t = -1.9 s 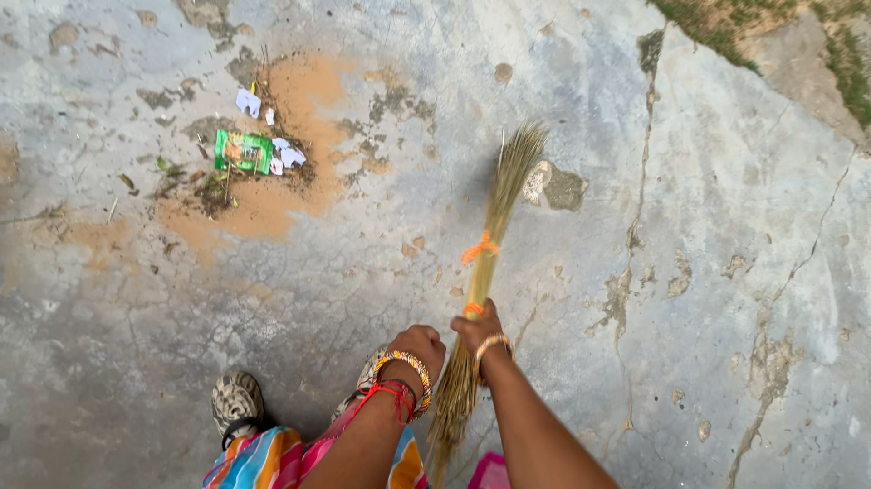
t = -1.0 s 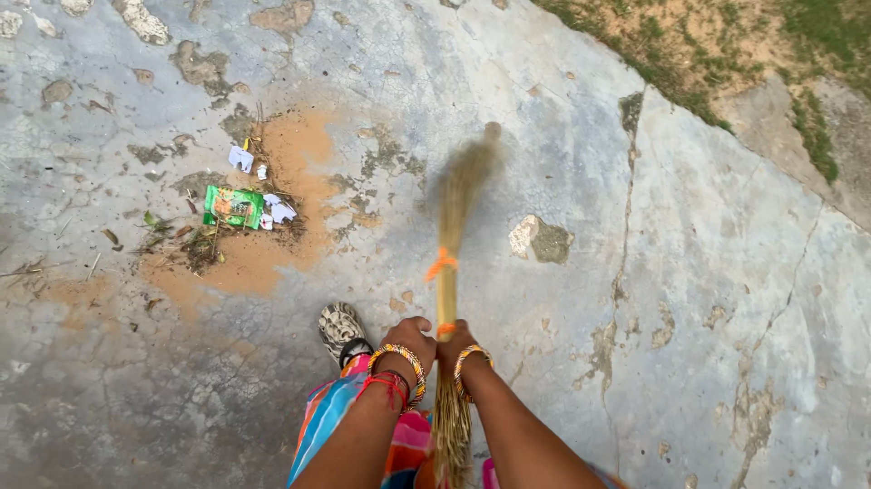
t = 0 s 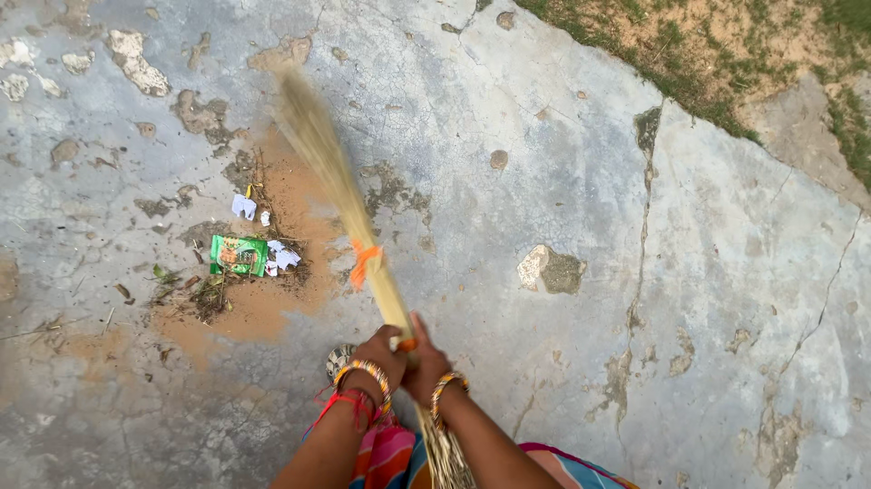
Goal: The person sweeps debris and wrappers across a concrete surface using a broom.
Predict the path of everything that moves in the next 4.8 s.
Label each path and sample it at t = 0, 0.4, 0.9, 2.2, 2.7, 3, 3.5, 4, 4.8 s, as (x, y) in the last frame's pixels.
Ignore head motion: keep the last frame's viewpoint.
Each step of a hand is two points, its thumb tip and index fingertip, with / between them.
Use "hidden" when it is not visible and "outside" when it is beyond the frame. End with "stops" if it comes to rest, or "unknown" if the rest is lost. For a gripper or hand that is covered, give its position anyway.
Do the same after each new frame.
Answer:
straw broom with orange ties: (367, 255) (433, 213) (455, 137) (367, 109) (385, 43) (282, 46) (220, 79) (432, 220) (480, 203)
left hand: (403, 348)/(396, 333) (431, 301)/(422, 288) (485, 241)/(478, 238) (453, 170)/(438, 179) (431, 106)/(429, 115) (387, 103)/(381, 115) (336, 73)/(329, 95) (431, 161)/(438, 178) (493, 167)/(484, 187)
right hand: (392, 372)/(419, 311) (427, 305)/(450, 263) (475, 240)/(496, 200) (447, 182)/(435, 149) (427, 133)/(435, 113) (388, 106)/(372, 78) (372, 69)/(325, 47) (485, 88)/(472, 131) (483, 79)/(483, 129)

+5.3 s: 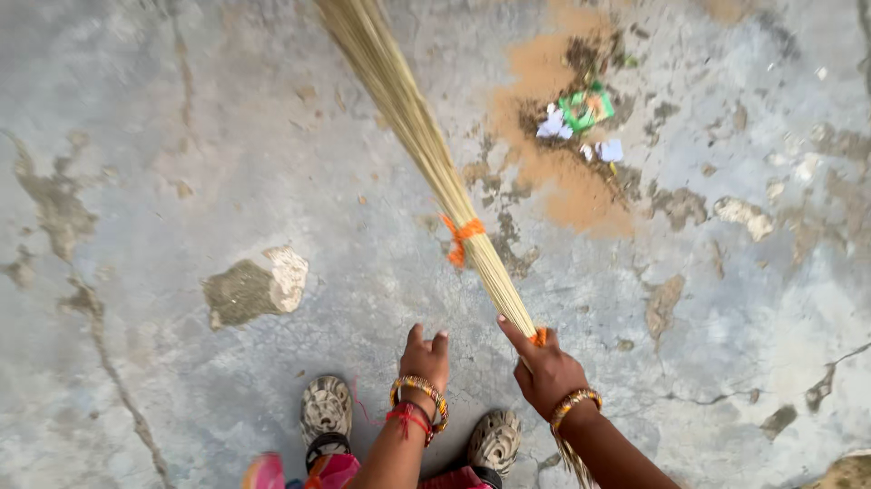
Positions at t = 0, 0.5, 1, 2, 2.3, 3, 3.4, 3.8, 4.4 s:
straw broom with orange ties: (468, 232) (404, 226) (411, 195) (448, 272) (487, 227) (457, 210) (451, 211) (445, 235) (525, 231)
left hand: (442, 333)/(416, 324) (416, 247)/(382, 221) (410, 216)/(403, 177) (421, 294)/(438, 246) (424, 263)/(440, 222) (449, 232)/(443, 198) (455, 223)/(443, 189) (447, 214)/(428, 176) (465, 229)/(444, 186)
right hand: (524, 361)/(504, 316) (464, 305)/(443, 278) (480, 271)/(478, 236) (477, 293)/(458, 255) (499, 259)/(498, 220) (483, 258)/(460, 232) (479, 252)/(459, 222) (478, 258)/(443, 237) (524, 274)/(519, 232)

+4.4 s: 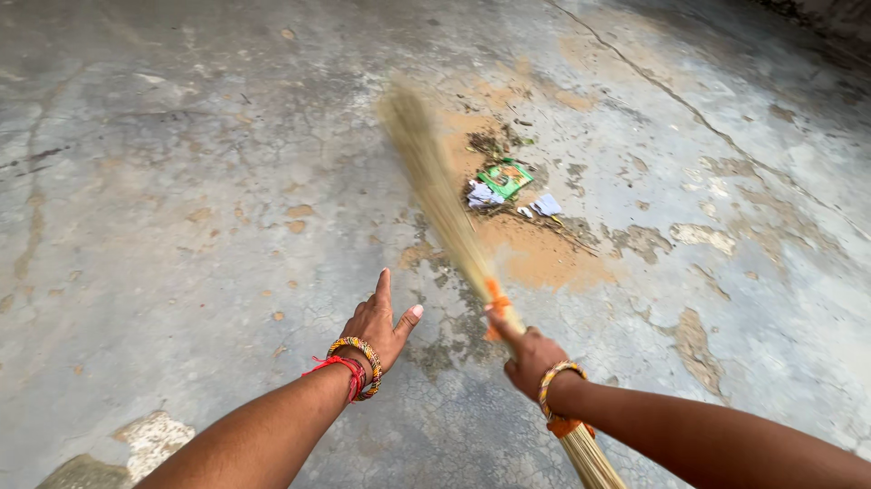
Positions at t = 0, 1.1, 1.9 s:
straw broom with orange ties: (497, 304) (539, 324) (598, 353)
left hand: (421, 312)/(380, 271) (489, 335)/(467, 309) (523, 355)/(512, 320)
right hand: (518, 362)/(490, 308) (573, 376)/(531, 328) (641, 407)/(588, 357)

